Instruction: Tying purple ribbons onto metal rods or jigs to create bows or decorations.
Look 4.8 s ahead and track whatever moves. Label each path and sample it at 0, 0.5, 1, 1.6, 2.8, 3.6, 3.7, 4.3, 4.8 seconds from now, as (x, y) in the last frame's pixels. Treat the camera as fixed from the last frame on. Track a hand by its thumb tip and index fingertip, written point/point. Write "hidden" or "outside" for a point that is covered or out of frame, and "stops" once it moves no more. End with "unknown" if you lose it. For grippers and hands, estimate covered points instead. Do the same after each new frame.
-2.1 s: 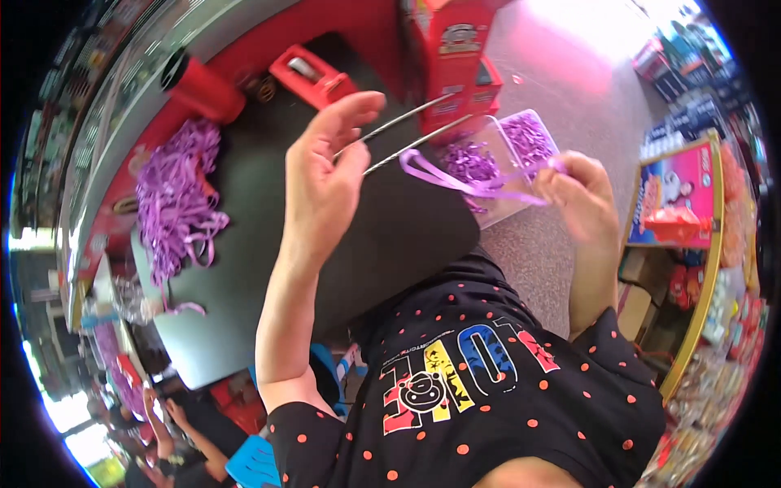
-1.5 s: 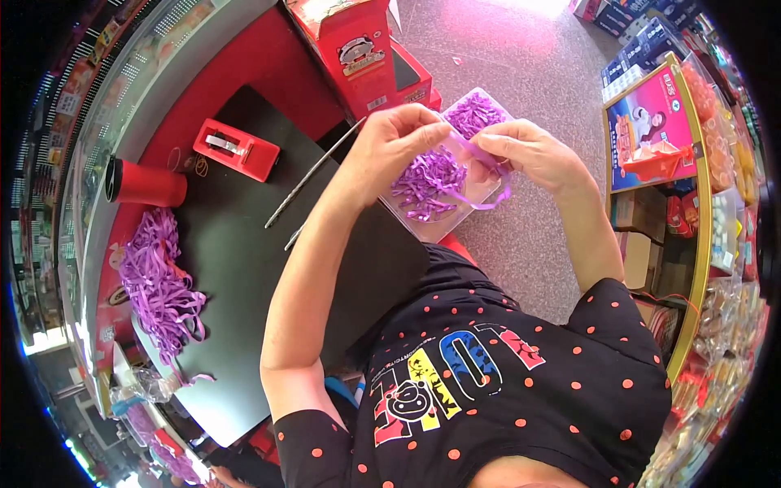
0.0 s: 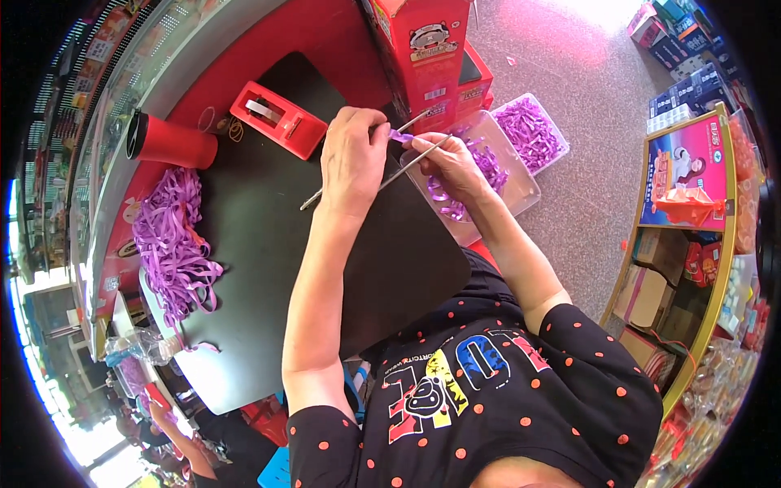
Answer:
purple ribbon strip: (400, 137) (408, 141) (410, 147) (418, 158) (414, 170) (419, 179) (420, 181) (428, 181) (438, 190)
left hand: (383, 128)/(380, 121) (393, 134)/(390, 130) (396, 137)/(392, 134) unknown
right hand: (413, 144)/(405, 148) (429, 136)/(417, 143) (414, 151)/(410, 144) (443, 178)/(444, 173) (432, 189)/(433, 190) (445, 218)/(444, 212) (449, 230)/(448, 224) (471, 239)/(468, 234) (483, 258)/(480, 250)

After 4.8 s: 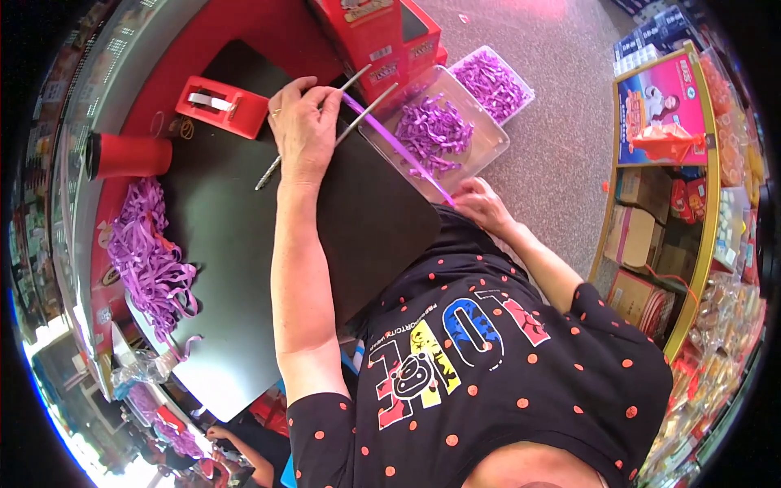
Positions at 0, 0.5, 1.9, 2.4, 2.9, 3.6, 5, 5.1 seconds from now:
purple ribbon strip: (398, 146) (429, 163) (431, 159) (450, 137) (305, 54) (379, 103) (372, 99) (375, 97)
right hand: (458, 212)/(455, 204) (511, 252)/(511, 248) (513, 239)/(507, 216) (606, 200)/(582, 146) outside (385, 120)/(374, 121) (369, 51)/(349, 65) (377, 61)/(357, 75)

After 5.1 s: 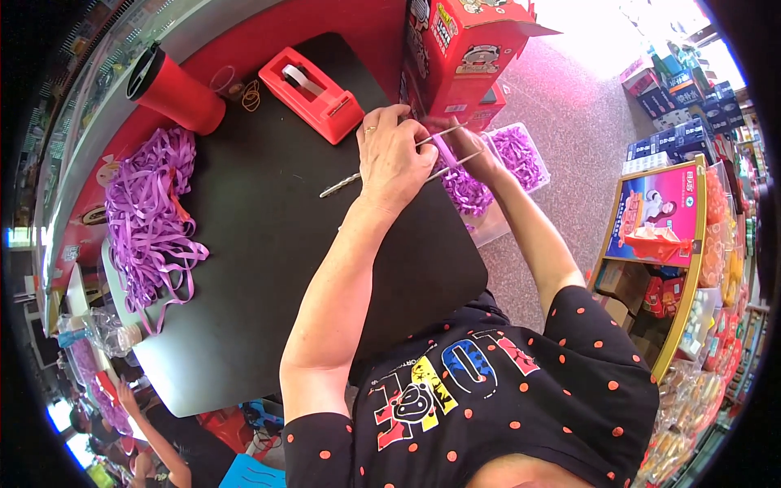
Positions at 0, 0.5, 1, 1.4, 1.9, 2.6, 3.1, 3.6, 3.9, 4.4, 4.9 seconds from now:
piece of clear tape: hidden hidden hidden hidden hidden hidden hidden (338, 90) (352, 98) (459, 158) (487, 185)
left hand: (424, 147)/(420, 139) (418, 131)/(422, 117) (484, 191)/(498, 193) (443, 168)/(480, 166) (441, 169)/(460, 160) (444, 164)/(468, 157) unknown
right hand: (455, 117)/(427, 121) (484, 169)/(463, 169) (473, 145)/(462, 147) (480, 147)/(467, 148) (412, 90)/(401, 81) (327, 77)/(337, 83) (336, 64)/(345, 71) (353, 94)/(358, 102) (349, 97)/(361, 100) (470, 153)/(465, 154) (496, 189)/(490, 184)

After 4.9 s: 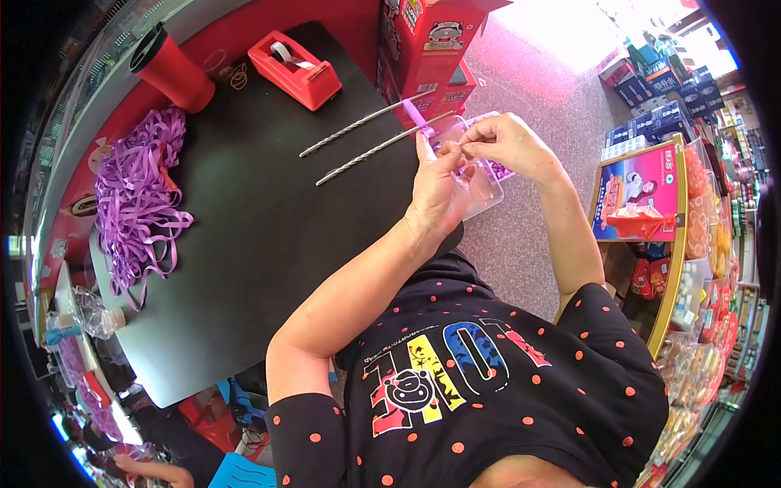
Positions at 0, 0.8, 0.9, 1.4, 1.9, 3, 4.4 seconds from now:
piece of clear tape: (460, 146) (470, 145) (472, 130) (412, 114) (415, 117) hidden hidden
left hand: (457, 146)/(436, 124) (461, 151)/(425, 122) (458, 147)/(426, 126) (462, 146)/(435, 121) (464, 146)/(435, 123) (459, 154)/(425, 136) (458, 156)/(427, 132)
right hand: (469, 149)/(463, 147) (477, 149)/(473, 149) (478, 131)/(477, 133) (413, 112)/(420, 112) (414, 118)/(423, 111) (416, 123)/(397, 128) (426, 111)/(418, 118)

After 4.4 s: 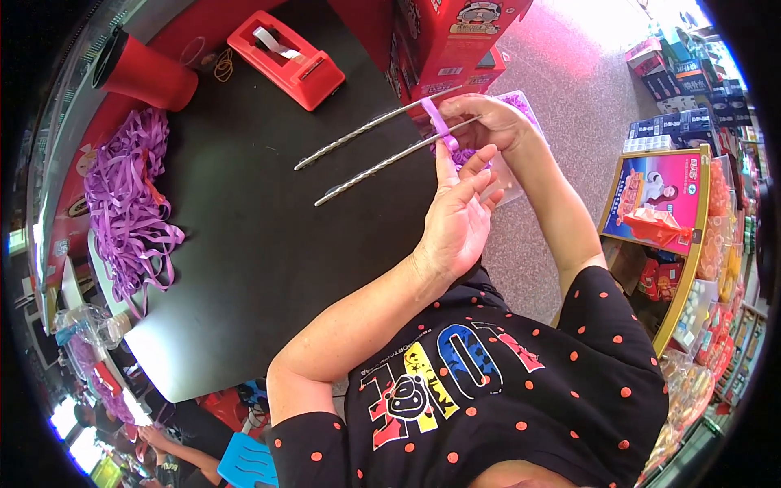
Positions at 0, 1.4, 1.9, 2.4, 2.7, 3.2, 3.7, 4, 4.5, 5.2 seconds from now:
purple ribbon strip: (438, 123) (439, 124) (435, 119) (443, 117) (448, 108) (498, 85) hidden hidden hidden hidden
bundle of purple ribbons: hidden hidden hidden hidden hidden (114, 291) (117, 285) (131, 328) (155, 262) (166, 397)
left hand: (483, 174)/(448, 133) (482, 173)/(447, 136) (484, 173)/(445, 134) (485, 163)/(456, 124) (499, 164)/(462, 128) (226, 257)/(215, 217) (236, 266)/(209, 251) (252, 324)/(251, 328) (161, 262)/(135, 257) (143, 375)/(145, 361)
right hand: (447, 105)/(437, 112) (422, 122)/(413, 132) (446, 106)/(454, 111) (447, 101)/(444, 111) (440, 90)/(430, 82) (492, 76)/(492, 79) (497, 177)/(491, 171) (501, 194)/(500, 191) (557, 157)/(554, 146) (203, 363)/(124, 328)

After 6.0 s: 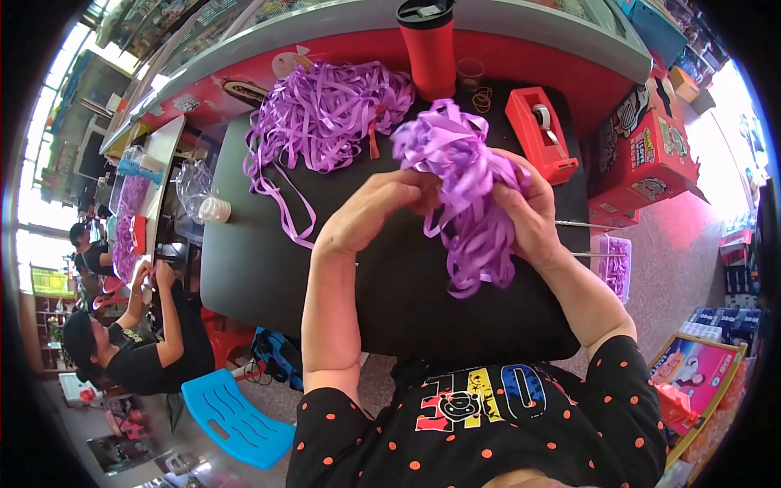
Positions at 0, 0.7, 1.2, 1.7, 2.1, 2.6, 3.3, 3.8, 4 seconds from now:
bundle of purple ribbons: (461, 183) (439, 222) (387, 193) (358, 202) (373, 203) (392, 213) (400, 210) (386, 208) (381, 210)
left hand: (419, 189)/(439, 196) (362, 225)/(391, 267) (386, 180)/(386, 126) (320, 135)/(333, 129) (341, 137)/(353, 137) (358, 139)/(371, 141) (359, 142)/(375, 141) (347, 140)/(364, 137) (350, 140)/(366, 137)
right hand: (492, 185)/(483, 149) (432, 178)/(413, 163) (419, 200)/(393, 187) (446, 160)/(438, 146) (471, 179)/(460, 159) (411, 202)/(421, 163) (423, 185)/(420, 170) (452, 160)/(449, 160) (468, 185)/(463, 186)

